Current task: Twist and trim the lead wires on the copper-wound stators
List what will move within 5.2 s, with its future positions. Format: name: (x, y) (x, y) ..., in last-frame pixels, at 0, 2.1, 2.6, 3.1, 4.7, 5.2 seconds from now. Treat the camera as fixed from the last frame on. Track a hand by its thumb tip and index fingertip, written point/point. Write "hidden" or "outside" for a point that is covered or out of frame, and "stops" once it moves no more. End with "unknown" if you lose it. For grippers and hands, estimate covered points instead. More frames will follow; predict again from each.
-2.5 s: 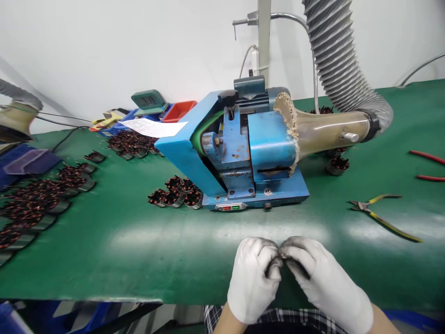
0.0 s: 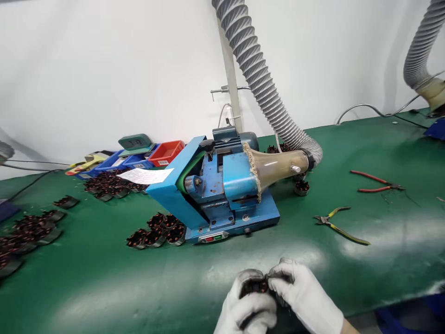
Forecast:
yellow-handled cutting pliers: (332, 223) (293, 311) (281, 266) (372, 195) hidden hidden
copper-wound stator: (254, 289) (266, 301) (240, 286) hidden hidden hidden
right hand: (270, 278)/(272, 289) (293, 332)/(288, 318) (289, 274)/(277, 256) (366, 198)/(369, 191) unknown

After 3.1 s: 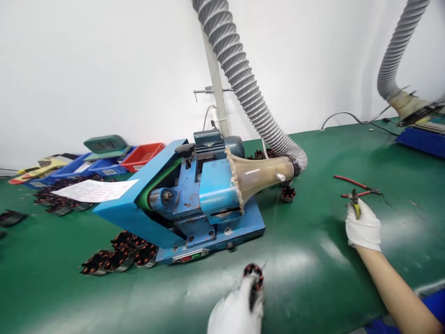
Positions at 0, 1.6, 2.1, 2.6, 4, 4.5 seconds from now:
yellow-handled cutting pliers: (355, 203) hidden hidden hidden (321, 210) (321, 210)
copper-wound stator: (145, 256) (145, 256) (145, 260) (166, 291) (239, 302) (242, 300)

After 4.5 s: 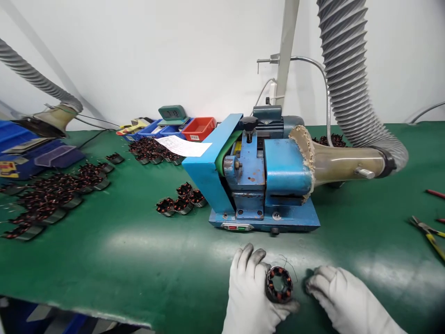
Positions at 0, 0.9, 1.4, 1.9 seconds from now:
copper-wound stator: (279, 284) (292, 286) (300, 286) (300, 286)
left hand: (292, 302)/(272, 266) (297, 292)/(297, 277) (290, 290)/(302, 290) (290, 289)/(303, 291)
right hand: (315, 286)/(308, 293) (299, 284)/(293, 296) (308, 278)/(315, 296) (315, 283)/(304, 286)

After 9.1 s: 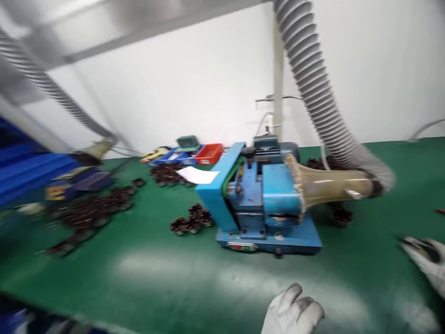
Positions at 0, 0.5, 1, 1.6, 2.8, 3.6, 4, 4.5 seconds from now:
copper-wound stator: (193, 226) (176, 233) (265, 310) (285, 317) (287, 317) (298, 330) (301, 323) (305, 322)
left hand: (317, 329)/(318, 312) (199, 246)/(184, 225) (238, 330)/(260, 295) (287, 332)/(286, 290) outside/(271, 274) outside/(295, 279) (294, 333)/(306, 315) (299, 325)/(309, 333)

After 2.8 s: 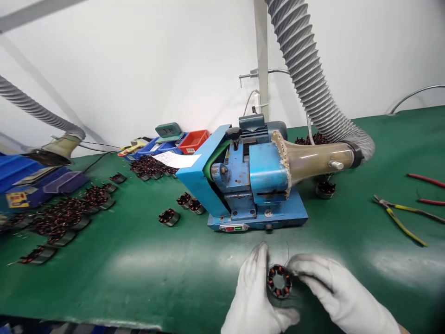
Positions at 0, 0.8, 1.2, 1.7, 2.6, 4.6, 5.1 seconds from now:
copper-wound stator: (280, 281) (288, 291) (292, 284) (295, 283) (296, 280) (300, 315) (296, 300)
left hand: (282, 307)/(265, 248) (313, 323)/(286, 249) (286, 294)/(297, 277) (290, 287)/(299, 292) (289, 287)/(301, 285) unknown

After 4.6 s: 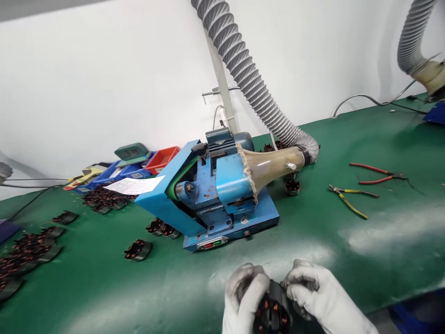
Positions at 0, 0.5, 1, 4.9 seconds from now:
copper-wound stator: (273, 311) (275, 299) (270, 301) hidden
right hand: (287, 287)/(286, 298) (277, 280)/(287, 290) (330, 223)/(325, 221) unknown

